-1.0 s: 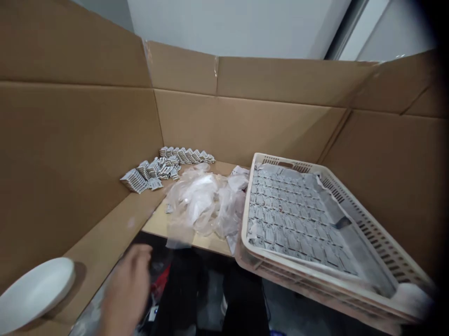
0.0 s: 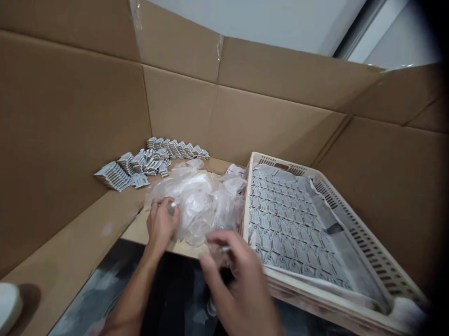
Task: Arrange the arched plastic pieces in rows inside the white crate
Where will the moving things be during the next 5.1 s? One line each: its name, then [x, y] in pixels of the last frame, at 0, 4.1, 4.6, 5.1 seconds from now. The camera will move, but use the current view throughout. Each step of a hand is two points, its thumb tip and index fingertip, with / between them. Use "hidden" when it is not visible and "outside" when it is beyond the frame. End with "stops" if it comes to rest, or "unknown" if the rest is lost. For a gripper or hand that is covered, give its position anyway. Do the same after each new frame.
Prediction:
pile of translucent plastic bags: [195, 203] hidden [188, 201] [184, 201]
small translucent plastic bag: hidden [158, 239] [128, 285] [128, 285]
right hand: [202, 246]/[200, 231] [182, 222]/[171, 224] [185, 292]/[183, 293] [213, 226]/[200, 191]

